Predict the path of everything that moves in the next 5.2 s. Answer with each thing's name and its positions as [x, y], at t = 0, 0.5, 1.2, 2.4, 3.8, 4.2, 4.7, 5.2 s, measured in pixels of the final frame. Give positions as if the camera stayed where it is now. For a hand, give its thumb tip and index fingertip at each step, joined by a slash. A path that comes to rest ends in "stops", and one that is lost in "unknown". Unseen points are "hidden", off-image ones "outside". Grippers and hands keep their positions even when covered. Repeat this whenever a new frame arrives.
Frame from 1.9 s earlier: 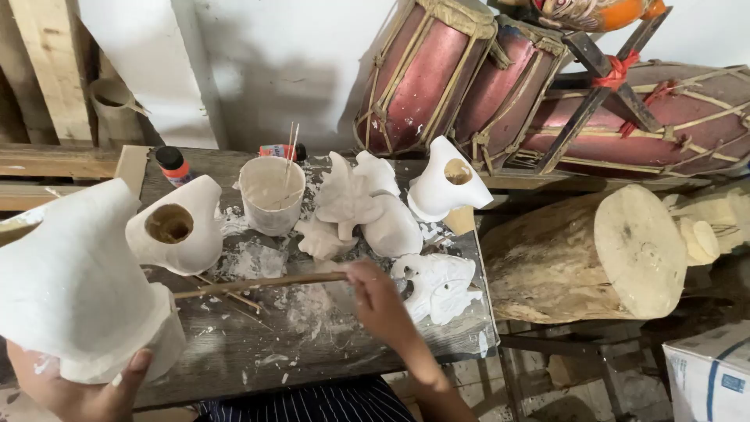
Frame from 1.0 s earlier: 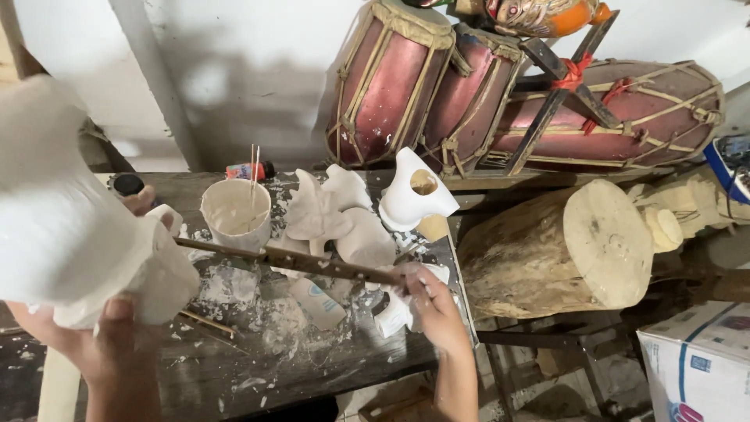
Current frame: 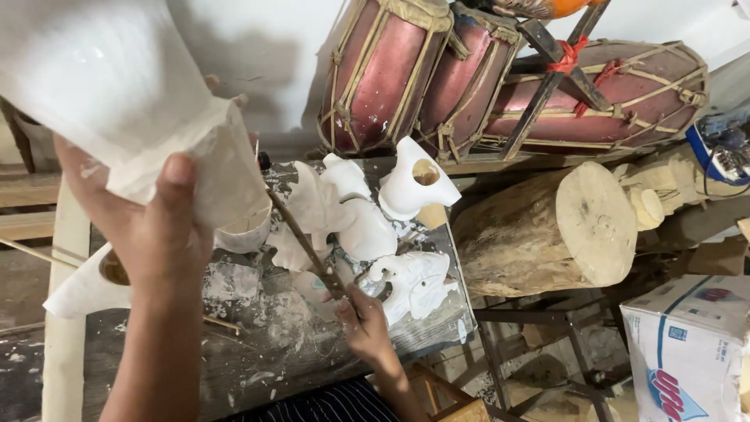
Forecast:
large white puppet torso: [129, 94] [171, 76] [232, 104] [321, 137] [334, 110] [354, 120] [364, 127] [364, 126]
wooden rod with thick handle: [295, 231] [292, 240] [295, 245] [316, 250] [326, 226] [335, 237] stops
left hand: [177, 166]/[75, 95] [236, 181]/[138, 85] [287, 205]/[182, 105] [328, 230]/[302, 162] [328, 228]/[321, 205] [334, 232]/[327, 218] [336, 234]/[334, 225] [334, 231]/[334, 221]
right hand: [341, 304]/[328, 297] [332, 298]/[318, 303] [305, 274]/[287, 286] [325, 249]/[309, 268] [333, 238]/[313, 250] [339, 245]/[315, 257] [342, 248]/[317, 252] [345, 247]/[318, 250]

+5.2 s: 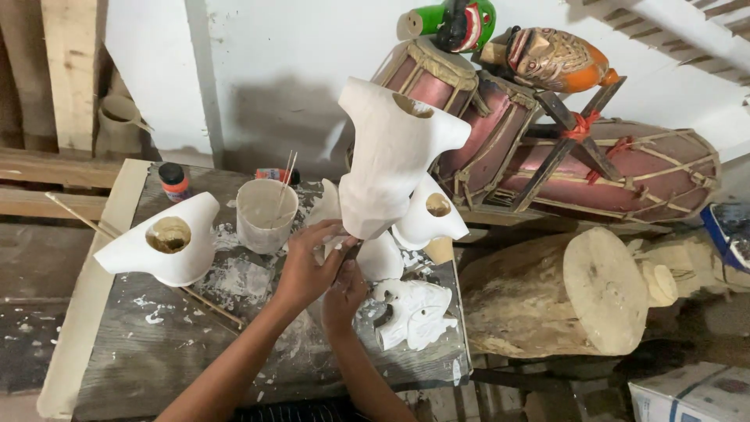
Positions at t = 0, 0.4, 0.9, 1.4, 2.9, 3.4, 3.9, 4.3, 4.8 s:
large white puppet torso: [391, 152] [394, 155] [395, 158] [395, 161] [395, 163] [394, 161] [395, 163] [389, 168] [385, 164]
left hand: [350, 238]/[352, 231] [356, 242]/[355, 233] [351, 244]/[352, 237] [352, 250]/[347, 236] stops
right hand: [357, 258]/[332, 258] [352, 266]/[335, 256] [354, 266]/[339, 251] [349, 270]/[331, 268] [360, 266]/[339, 255] [355, 267]/[346, 251] [356, 267]/[346, 247] [350, 270]/[339, 251] [341, 281]/[356, 256]

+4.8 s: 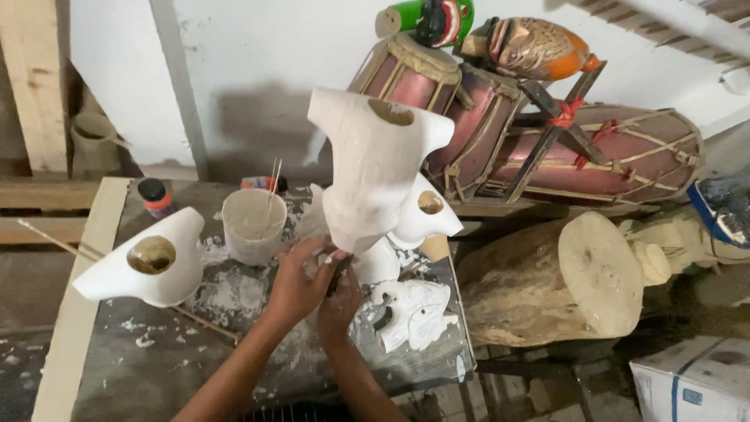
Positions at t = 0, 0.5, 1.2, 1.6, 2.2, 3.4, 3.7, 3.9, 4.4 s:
large white puppet torso: [373, 164] [388, 162] [384, 155] [388, 157] [384, 160] [381, 171] [380, 170] [376, 168] [385, 157]
left hand: [342, 255]/[342, 242] [349, 256]/[346, 242] [347, 253]/[343, 238] [343, 257]/[345, 239] [339, 258]/[338, 242] [341, 260]/[347, 253] [334, 262]/[343, 253] [341, 256]/[340, 261] [351, 254]/[346, 238]
right hand: [336, 286]/[350, 259] [353, 275]/[333, 262] [351, 271]/[329, 276] [352, 268]/[327, 275] [349, 273]/[336, 264] [346, 279]/[339, 259] [346, 278]/[338, 262] [344, 278]/[339, 259] [351, 274]/[326, 275]

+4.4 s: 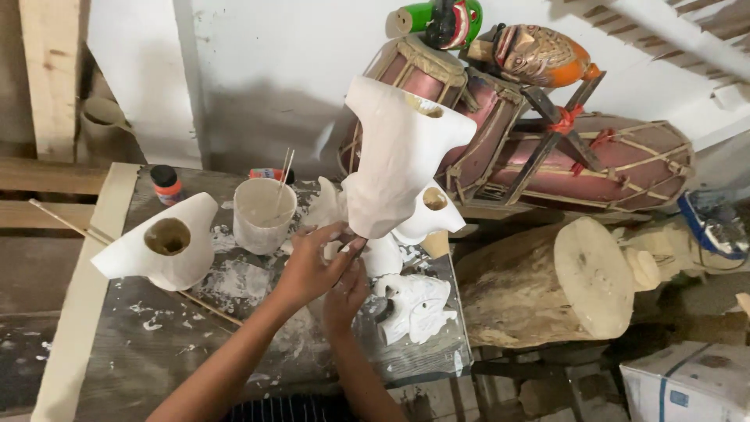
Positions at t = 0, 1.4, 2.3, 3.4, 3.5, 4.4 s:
large white puppet torso: [396, 152] [397, 146] [401, 152] [406, 142] [409, 145] [413, 153]
wooden rod with thick handle: [355, 247] [354, 242] [358, 242] [361, 235] stops
left hand: [360, 245]/[355, 229] [357, 242]/[355, 227] [351, 241]/[354, 225] [363, 235]/[364, 219] [364, 236]/[363, 222] [370, 235]/[369, 220]
right hand: [359, 264]/[334, 265] [358, 254]/[336, 265] [343, 263]/[348, 244] [352, 263]/[355, 249] [354, 263]/[347, 248] [343, 268]/[360, 254]

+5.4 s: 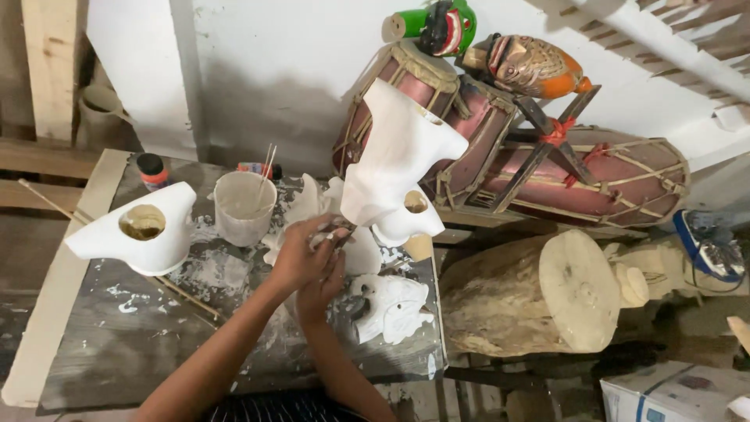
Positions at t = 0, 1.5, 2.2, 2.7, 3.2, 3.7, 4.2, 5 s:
large white puppet torso: [395, 152] [381, 149] [382, 147] [375, 150] [386, 168] [340, 170] [114, 143] outside
wooden rod with thick handle: [345, 233] [333, 243] [335, 241] hidden hidden hidden hidden outside
left hand: [346, 236]/[345, 220] [338, 241]/[332, 227] [334, 243]/[334, 225] [334, 242]/[335, 247] [314, 266]/[330, 260] [217, 305]/[230, 305] outside outside
right hand: [338, 259]/[325, 248] [332, 260]/[314, 256] [334, 261]/[318, 256] [327, 267]/[339, 244] [312, 272]/[327, 261] [291, 284]/[283, 270] [117, 309]/[130, 296] outside

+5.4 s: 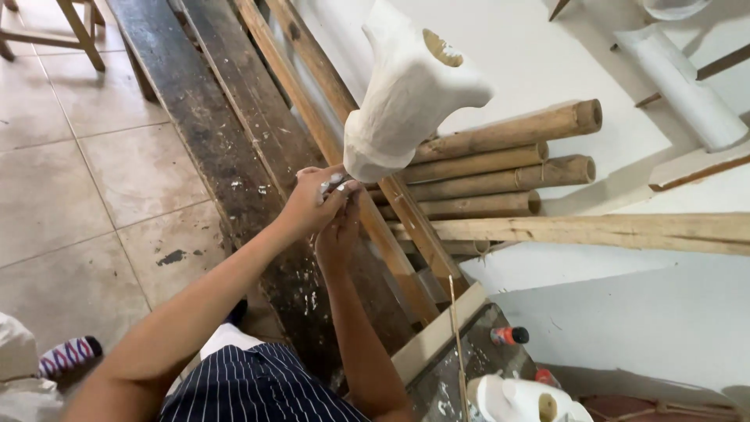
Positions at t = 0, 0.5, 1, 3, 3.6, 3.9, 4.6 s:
large white puppet torso: [404, 94] [416, 32] outside outside outside outside outside
wooden rod with thick handle: [345, 179] [353, 95] [377, 62] outside hidden hidden hidden
left hand: [358, 185]/[356, 176] [351, 107]/[363, 89] [378, 62]/[385, 47] unknown
right hand: [338, 202]/[348, 181] [351, 113]/[352, 100] [377, 71]/[379, 58] outside outside outside outside

